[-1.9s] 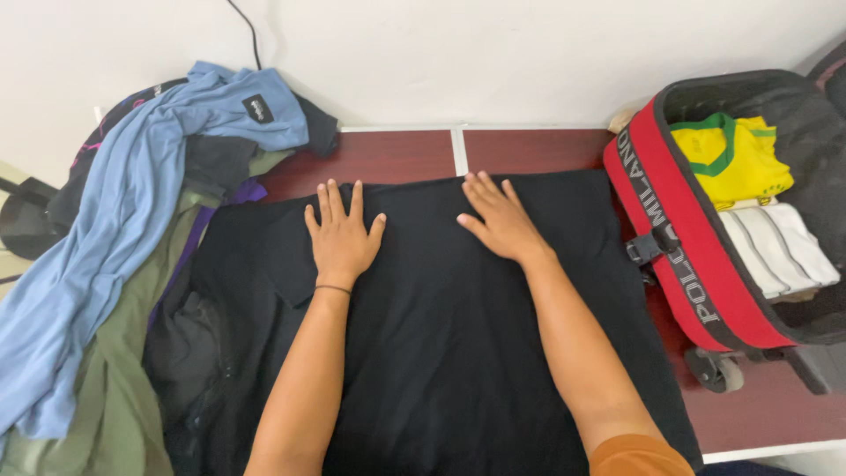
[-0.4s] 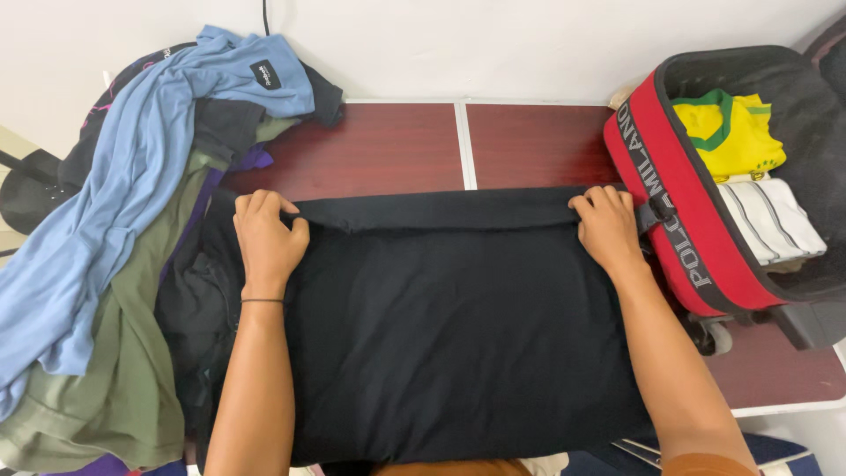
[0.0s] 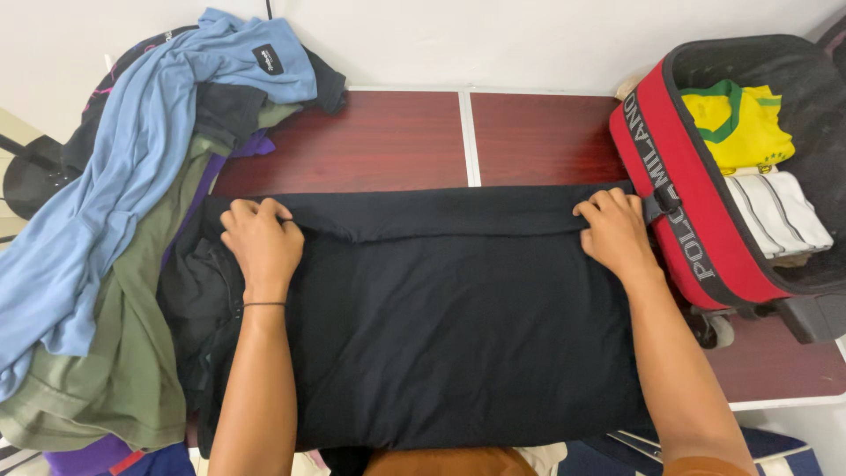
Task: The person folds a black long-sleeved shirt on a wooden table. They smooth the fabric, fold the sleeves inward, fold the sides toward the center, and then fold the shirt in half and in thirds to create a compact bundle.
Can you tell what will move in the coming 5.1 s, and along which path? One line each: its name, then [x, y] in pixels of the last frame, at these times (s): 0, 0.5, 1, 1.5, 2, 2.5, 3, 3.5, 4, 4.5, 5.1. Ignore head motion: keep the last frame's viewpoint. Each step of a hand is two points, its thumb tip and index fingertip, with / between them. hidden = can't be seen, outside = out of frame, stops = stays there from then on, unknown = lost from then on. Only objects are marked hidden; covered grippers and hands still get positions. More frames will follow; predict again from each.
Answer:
black shirt: [430, 317] [431, 313] [427, 275] [421, 273] [423, 274] [427, 271] [424, 279] [419, 282] [418, 278] [423, 282] [430, 285]
left hand: [283, 222]/[285, 217] [357, 220]/[324, 184] [353, 173]/[324, 142] [351, 197]/[357, 182] [347, 197]/[358, 185] [313, 199]/[321, 175] [311, 209]/[286, 175] [227, 174]/[199, 176] [218, 176]/[204, 175] [206, 180]/[196, 181] [306, 182]/[294, 162]
right hand: [589, 226]/[577, 212] [515, 218]/[531, 182] [510, 155]/[511, 123] [576, 163]/[554, 151] [573, 146]/[567, 142] [480, 183]/[466, 168] [380, 199]/[375, 177] [374, 203]/[363, 177] [348, 206]/[341, 183] [347, 201]/[341, 192] [354, 222]/[342, 203]

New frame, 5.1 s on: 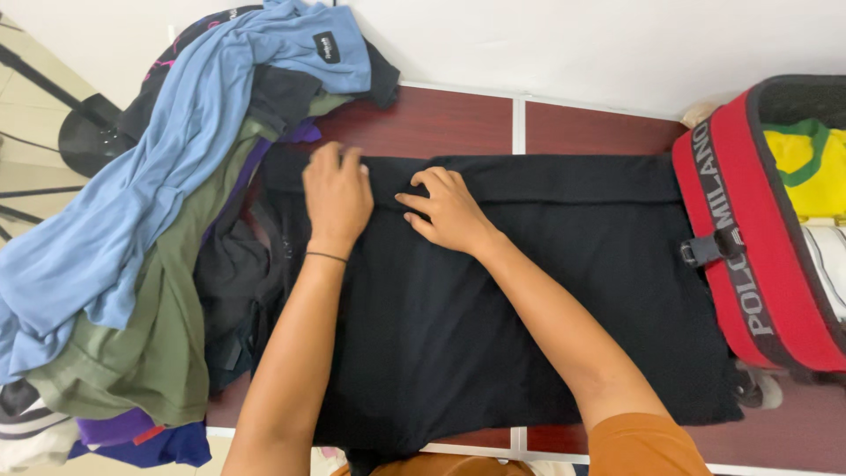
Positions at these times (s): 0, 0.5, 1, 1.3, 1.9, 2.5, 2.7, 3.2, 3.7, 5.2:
black shirt: [476, 294] [468, 290] [468, 285] [469, 286] [469, 286] [467, 276] [464, 274] [470, 271] [471, 275] [472, 240]
left hand: [365, 172]/[357, 151] [363, 177]/[333, 145] [423, 183]/[420, 149] [423, 191]/[400, 144] [351, 172]/[317, 140] [392, 179]/[354, 147] [389, 178]/[351, 146] [395, 175]/[366, 141] [400, 186]/[364, 146] [396, 149]/[375, 117]
right hand: [408, 219]/[399, 199] [511, 204]/[518, 171] [487, 180]/[486, 152] [495, 179]/[506, 142] [581, 173]/[612, 142] [563, 170]/[599, 143] [563, 168]/[613, 137] [552, 163]/[589, 129] [524, 169]/[545, 132] [587, 141]/[605, 118]

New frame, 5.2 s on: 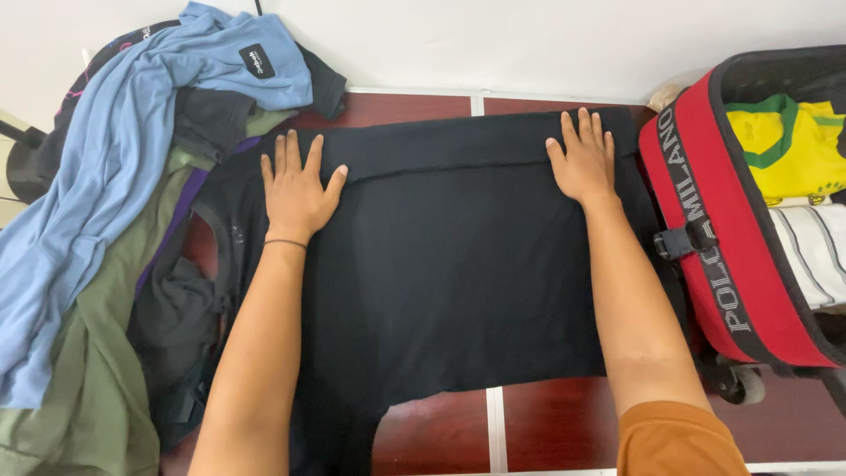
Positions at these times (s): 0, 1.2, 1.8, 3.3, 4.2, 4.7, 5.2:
black shirt: [436, 258] [439, 235] [443, 240] [425, 259] [411, 267] [417, 259] [428, 252]
left hand: [342, 170]/[316, 136] [384, 161]/[359, 123] [333, 200]/[318, 164] [263, 252]/[267, 240] [240, 248]/[247, 234] [238, 250]/[244, 238] [259, 280]/[259, 261]
right hand: [551, 141]/[568, 113] [472, 164]/[485, 132] [546, 204]/[569, 172] [334, 330]/[320, 299] [316, 472]/[258, 421] [298, 404]/[270, 402] [348, 236]/[319, 252]

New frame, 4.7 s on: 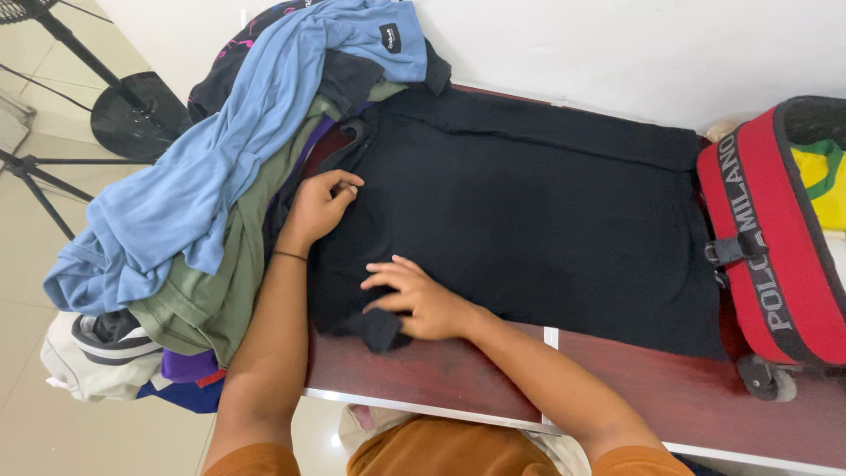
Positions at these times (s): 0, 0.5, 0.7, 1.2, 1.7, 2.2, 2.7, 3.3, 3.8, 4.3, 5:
left hand: [353, 190]/[358, 182] [372, 215]/[368, 202] [375, 230]/[368, 217] [359, 202]/[353, 201] [338, 219]/[338, 219] [386, 213]/[390, 191] [394, 215]/[390, 186] [432, 230]/[427, 186] [475, 197]/[471, 161] [480, 174]/[472, 141] [482, 175]/[476, 147]
right hand: [390, 324]/[370, 316] [451, 192]/[416, 205] [456, 190]/[424, 210] [437, 219]/[438, 198] [436, 225]/[445, 194] [398, 265]/[396, 234] [418, 267]/[418, 234] [525, 244]/[530, 211] [523, 213]/[532, 181] [585, 196]/[602, 168] [523, 208]/[537, 169]

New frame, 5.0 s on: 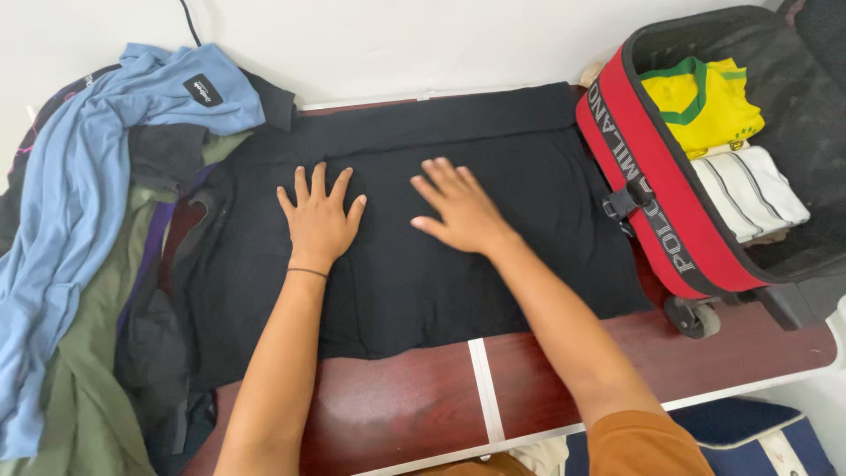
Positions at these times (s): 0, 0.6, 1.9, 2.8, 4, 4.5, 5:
left hand: [362, 199]/[346, 170] [367, 205]/[354, 178] [333, 213]/[321, 180] [235, 267]/[222, 242] [272, 245]/[269, 226] [288, 252]/[274, 220] [322, 280]/[307, 238]
right hand: [414, 221]/[417, 176] [466, 198]/[481, 156] [443, 195]/[451, 158] [302, 275]/[306, 243] [344, 347]/[341, 309] [321, 318]/[313, 271] [462, 258]/[461, 221]

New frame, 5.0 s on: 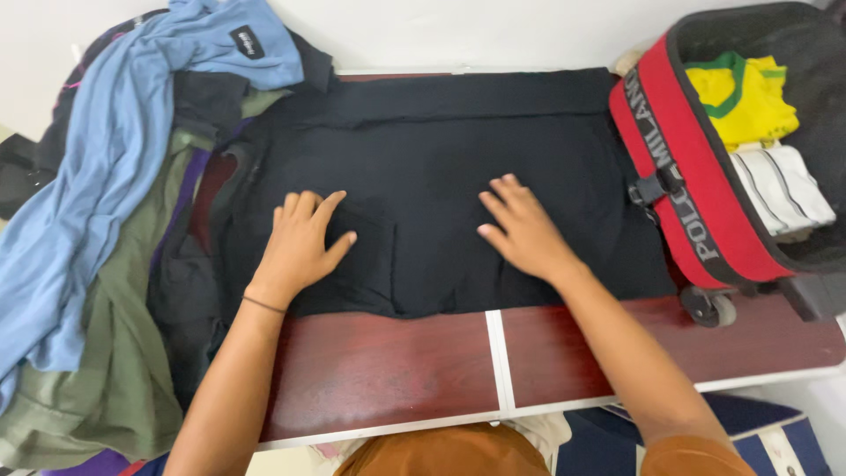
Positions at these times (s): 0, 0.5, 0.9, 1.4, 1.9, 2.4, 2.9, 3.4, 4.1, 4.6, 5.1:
black shirt: [436, 196] [441, 196] [444, 196] [439, 196] [442, 192] [445, 170] [433, 167] [427, 166] [429, 167] [417, 167] [421, 163]
left hand: [350, 237]/[339, 196] [366, 252]/[352, 226] [332, 228]/[318, 189] [358, 310]/[355, 277] [291, 278]/[307, 271] [259, 216]/[272, 203] [257, 195]/[258, 185] [242, 199]/[239, 186] [369, 223]/[355, 176] [362, 226]/[342, 177] [357, 211]/[334, 167]
right hand: [484, 229]/[486, 194] [569, 225]/[577, 200] [568, 234]/[579, 201] [587, 303]/[551, 243] [620, 278]/[586, 253] [629, 205]/[614, 189] [600, 180]/[595, 163] [597, 168]/[596, 159] [452, 221]/[445, 191] [564, 198]/[588, 160] [496, 204]/[505, 162]

